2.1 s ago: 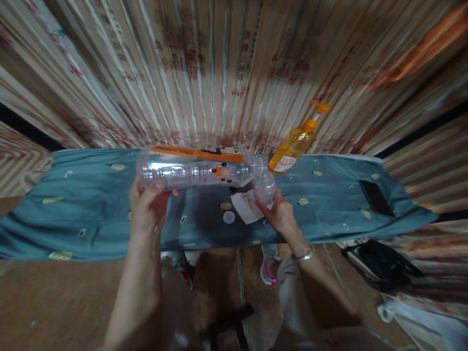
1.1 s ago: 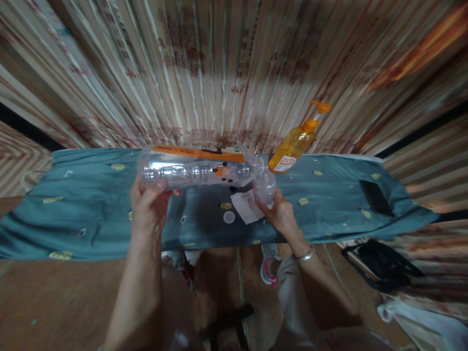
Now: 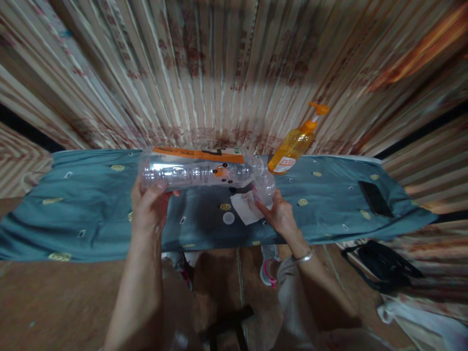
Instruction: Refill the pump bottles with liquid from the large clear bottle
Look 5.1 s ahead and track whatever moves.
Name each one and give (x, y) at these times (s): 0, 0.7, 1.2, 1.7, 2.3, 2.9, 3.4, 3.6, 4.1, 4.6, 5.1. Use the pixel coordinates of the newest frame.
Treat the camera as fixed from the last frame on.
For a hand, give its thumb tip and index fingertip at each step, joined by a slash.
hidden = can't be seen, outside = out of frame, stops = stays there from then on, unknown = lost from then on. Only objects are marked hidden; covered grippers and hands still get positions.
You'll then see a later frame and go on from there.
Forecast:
left hand: (167, 181)/(156, 167) (169, 179)/(158, 166) (168, 179)/(158, 164) (168, 179)/(159, 164) (169, 180)/(158, 165) (170, 182)/(162, 171) (169, 185)/(164, 177) (170, 185)/(162, 175) (170, 184)/(156, 178) stops

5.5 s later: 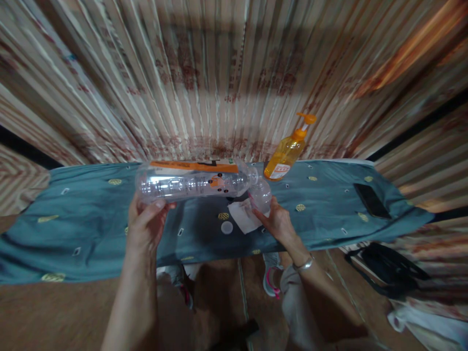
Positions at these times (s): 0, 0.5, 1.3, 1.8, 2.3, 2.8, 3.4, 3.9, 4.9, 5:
left hand: (167, 200)/(157, 189) (169, 200)/(156, 187) (168, 199)/(154, 179) (167, 199)/(153, 176) (167, 200)/(158, 190) (169, 199)/(158, 189) (169, 200)/(157, 187) (168, 200)/(152, 177) (168, 199)/(158, 189) (168, 199)/(158, 189)

